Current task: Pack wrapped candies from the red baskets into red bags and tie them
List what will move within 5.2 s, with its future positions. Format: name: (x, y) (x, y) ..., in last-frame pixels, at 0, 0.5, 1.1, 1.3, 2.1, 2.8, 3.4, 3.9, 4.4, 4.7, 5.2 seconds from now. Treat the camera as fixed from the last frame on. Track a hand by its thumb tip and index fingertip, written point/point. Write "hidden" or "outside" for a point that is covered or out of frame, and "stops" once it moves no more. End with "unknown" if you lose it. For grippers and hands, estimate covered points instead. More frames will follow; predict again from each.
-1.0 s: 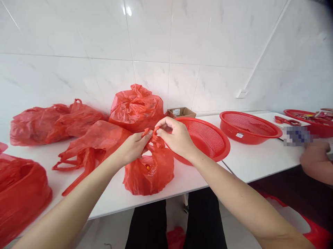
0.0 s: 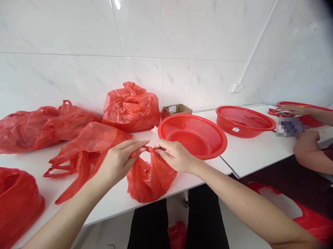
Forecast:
small red plastic bag: (151, 176) (156, 172) (162, 178) (160, 178) (158, 181) (156, 183) (157, 184) (159, 186) (153, 191) (158, 185) (151, 180)
left hand: (140, 150)/(147, 144) (117, 160)/(127, 163) (143, 171)/(146, 170) (150, 169)/(154, 166) (153, 178)/(157, 173) (141, 171)/(149, 166) (114, 169)/(121, 162) (159, 167)/(159, 176) (136, 164)/(141, 172) (143, 159)/(150, 170) (147, 161)/(151, 158)
right hand: (157, 150)/(155, 154) (175, 155)/(173, 158) (179, 166)/(177, 167) (174, 168)/(172, 169) (166, 170)/(165, 171) (172, 168)/(169, 171) (182, 162)/(186, 174) (148, 163)/(156, 145) (145, 194)/(155, 192) (149, 181)/(147, 167) (167, 168)/(173, 180)

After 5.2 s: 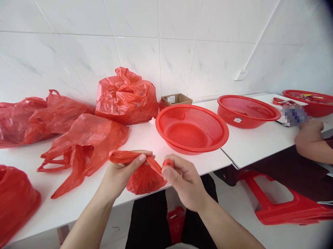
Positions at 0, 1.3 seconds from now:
small red plastic bag: (146, 177) (154, 199)
left hand: (142, 155)/(147, 152) (143, 170)/(147, 168)
right hand: (164, 164)/(171, 176) (152, 176)/(154, 175)

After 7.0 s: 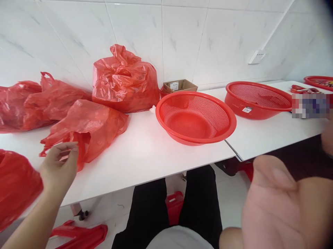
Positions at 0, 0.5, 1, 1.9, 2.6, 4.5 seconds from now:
small red plastic bag: (79, 147) (77, 143) (54, 137) (150, 164) (153, 171) hidden
left hand: (78, 150)/(75, 144) (87, 144)/(78, 140) (22, 118)/(36, 120) unknown

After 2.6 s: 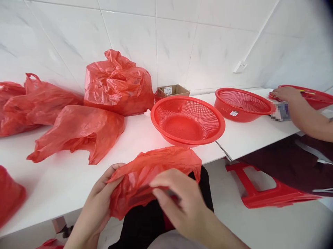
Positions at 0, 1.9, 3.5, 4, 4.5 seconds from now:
small red plastic bag: (151, 173) hidden (134, 182) (151, 164) (159, 161)
red plastic basket with white label: (243, 105) (244, 102) hidden (209, 125) (207, 124)
bunch of wrapped candies: hidden hidden hidden (204, 132) (195, 134)
right hand: (163, 182)/(157, 178) (239, 118)/(247, 107) unknown

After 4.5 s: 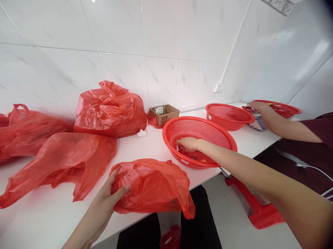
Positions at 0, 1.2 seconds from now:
bunch of wrapped candies: (188, 151) (159, 181)
right hand: (183, 151)/(178, 147) (192, 147)/(186, 138)

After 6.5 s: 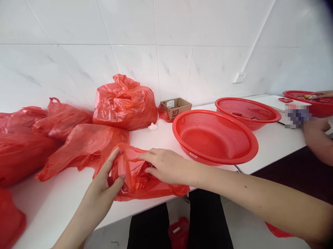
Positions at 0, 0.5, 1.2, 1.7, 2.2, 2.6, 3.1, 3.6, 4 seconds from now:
small red plastic bag: (143, 178) (134, 173) (145, 205) (143, 185) (151, 189) (150, 181) (156, 173) (155, 180) (154, 197)
bunch of wrapped candies: hidden (147, 167) (145, 215) (148, 196) (150, 185) hidden hidden hidden hidden
right hand: (146, 169)/(136, 165) (186, 157)/(197, 157) (120, 135)/(155, 124) (153, 146)/(155, 145) (150, 148)/(140, 145) (163, 150)/(170, 159) (170, 140)/(173, 148) (156, 167)/(163, 159) (152, 161)/(164, 166)

